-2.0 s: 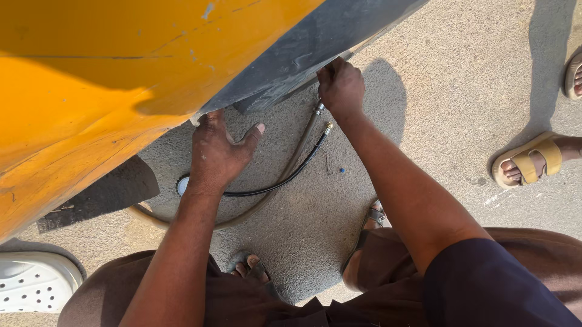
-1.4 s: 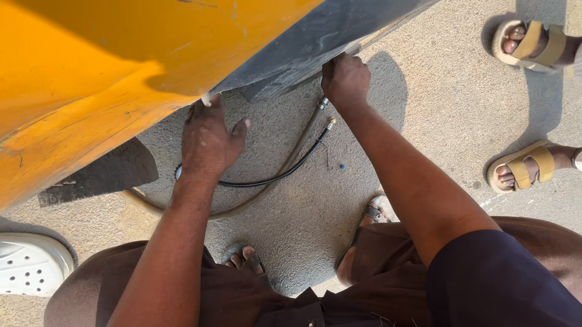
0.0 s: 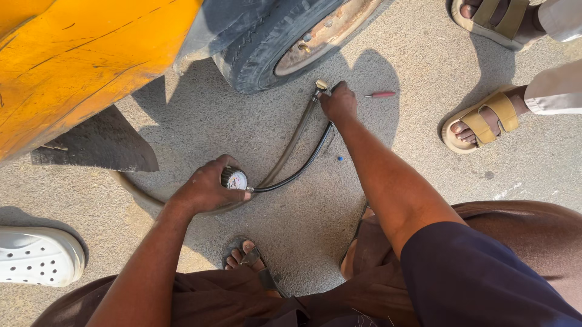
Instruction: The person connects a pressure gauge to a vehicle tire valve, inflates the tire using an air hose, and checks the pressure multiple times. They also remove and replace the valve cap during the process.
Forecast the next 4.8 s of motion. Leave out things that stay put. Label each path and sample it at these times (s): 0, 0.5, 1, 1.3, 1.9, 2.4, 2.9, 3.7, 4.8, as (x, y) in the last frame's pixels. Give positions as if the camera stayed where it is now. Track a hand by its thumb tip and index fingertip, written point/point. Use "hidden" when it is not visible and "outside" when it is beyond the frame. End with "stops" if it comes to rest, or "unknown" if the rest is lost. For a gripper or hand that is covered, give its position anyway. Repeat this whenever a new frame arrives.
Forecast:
dial pressure gauge with black hose: (236, 180) (258, 205) (244, 220) stops
grey-brown air hose with brass chuck: (275, 172) (279, 170) (280, 166) (273, 163) (236, 114) (228, 127) (243, 140) (251, 142) (266, 144)
left hand: (248, 198)/(236, 167) (257, 227)/(264, 190) (260, 186)/(246, 164) (265, 188)/(255, 167) (219, 141)/(213, 133) (210, 151)/(195, 147) (230, 164)/(222, 177) (240, 166)/(234, 174) (235, 192)/(228, 175)
right hand: (319, 92)/(337, 88) (321, 86)/(340, 82) (330, 75)/(311, 76) (334, 66)/(316, 71) (379, 57)/(355, 54) (334, 60)/(320, 65) (318, 55)/(310, 63) (323, 56)/(320, 57) (326, 53)/(322, 54)

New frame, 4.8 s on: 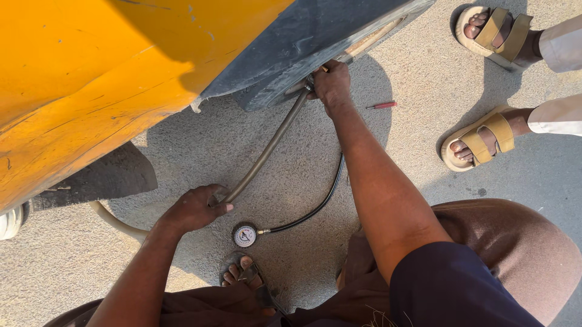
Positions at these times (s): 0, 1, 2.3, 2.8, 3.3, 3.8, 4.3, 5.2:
left hand: (232, 209)/(224, 191) (226, 210)/(218, 191) (223, 206)/(216, 186) (222, 203)/(214, 184) (220, 200)/(211, 184) (219, 191)/(211, 173) (285, 110)/(238, 72) (251, 64)/(235, 66)
right hand: (316, 67)/(312, 66) (318, 70)/(314, 70) (317, 73)/(315, 71) (316, 74)/(316, 73) (318, 72)/(317, 71) (317, 68)/(314, 69) (306, 67)/(306, 67) (299, 51)/(308, 53)

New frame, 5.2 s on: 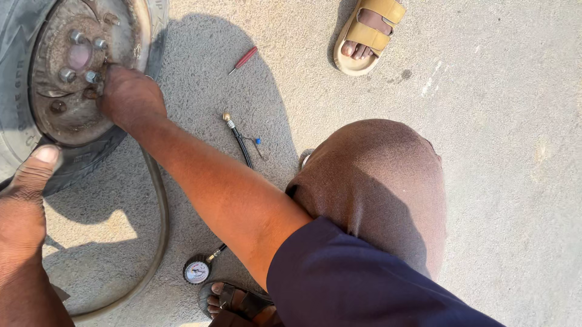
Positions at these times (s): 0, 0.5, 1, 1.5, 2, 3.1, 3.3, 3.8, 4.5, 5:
grey-brown air hose with brass chuck: (165, 223) (162, 223) (178, 248) (181, 265) (183, 256) (174, 224) stops
left hand: (49, 168)/(50, 174) (49, 163)/outside (63, 159)/outside (79, 161)/outside (78, 160)/outside (78, 141)/outside (75, 146)/outside (76, 143)/outside (71, 145)/outside (73, 147)/outside
right hand: (106, 95)/(122, 84) (106, 100)/(126, 88) (118, 92)/(118, 85) (128, 82)/(123, 80) (119, 90)/(127, 83) (116, 99)/(134, 90) (116, 96)/(130, 88) (115, 99)/(125, 88) (113, 97)/(128, 85) (112, 99)/(129, 86)

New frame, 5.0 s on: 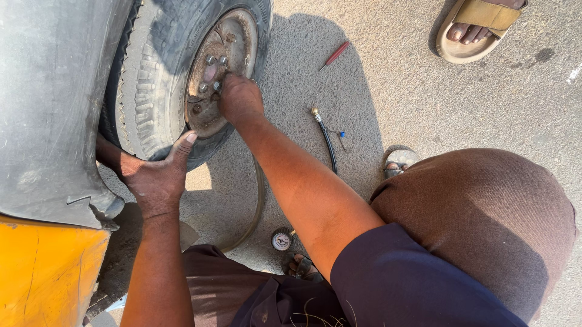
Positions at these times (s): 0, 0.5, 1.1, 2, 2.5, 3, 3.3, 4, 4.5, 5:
left hand: (194, 144)/(97, 130) (194, 143)/(100, 127) (195, 142)/(95, 128) (196, 142)/(103, 130) (194, 141)/(96, 130) (194, 145)/(125, 130) (195, 147)/(93, 128) (194, 138)/(124, 123) (192, 138)/(132, 127) (196, 140)/(96, 125)

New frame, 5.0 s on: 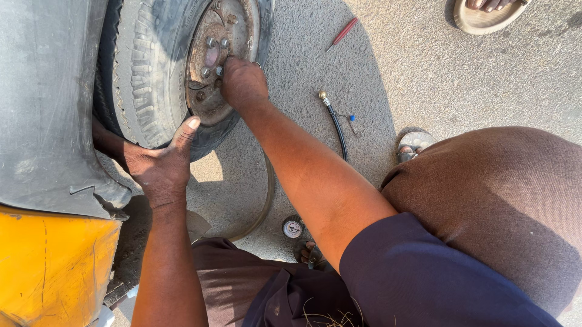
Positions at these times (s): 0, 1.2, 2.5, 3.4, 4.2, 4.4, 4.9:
grey-brown air hose with brass chuck: (271, 188) (276, 204) (275, 204) (272, 195) (274, 196) (270, 182) (252, 178)
left hand: (199, 128)/(97, 114) (196, 129)/(94, 110) (199, 130)/(91, 109) (190, 138)/(91, 117) (193, 133)/(109, 113) (191, 128)/(113, 111) (312, 241)/(287, 209)
right hand: (226, 82)/(235, 70) (225, 74)/(231, 66) (221, 77)/(228, 68) (224, 78)/(230, 70) (223, 77)/(226, 67) (220, 74)/(228, 64) (224, 76)/(236, 58)

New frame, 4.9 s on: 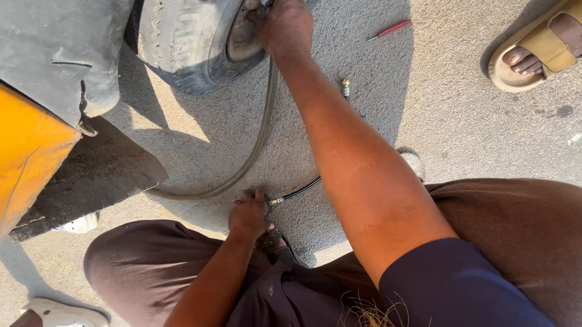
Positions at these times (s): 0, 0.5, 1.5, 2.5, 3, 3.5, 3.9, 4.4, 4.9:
dial pressure gauge with black hose: (262, 203) (195, 179) (33, 250) (114, 210) (109, 203) (121, 202) (124, 189) (139, 184) (132, 181)
grey-brown air hose with brass chuck: (262, 141) (231, 146) (182, 193) stops
left hand: (272, 226)/(255, 186) (220, 195)/(205, 159) (84, 242)/(70, 198) (103, 198)/(132, 183) (102, 180)/(133, 171) (121, 170)/(152, 166) (119, 165)/(151, 159) (125, 163)/(154, 157) (128, 155)/(159, 148)
right hand: (252, 14)/(274, 2) (270, 17)/(272, 18) (286, 147)/(293, 141) (260, 49)/(265, 50) (266, 14)/(266, 15) outside/(291, 3) (269, 20)/(259, 26) (261, 21)/(257, 23) (272, 15)/(271, 33)

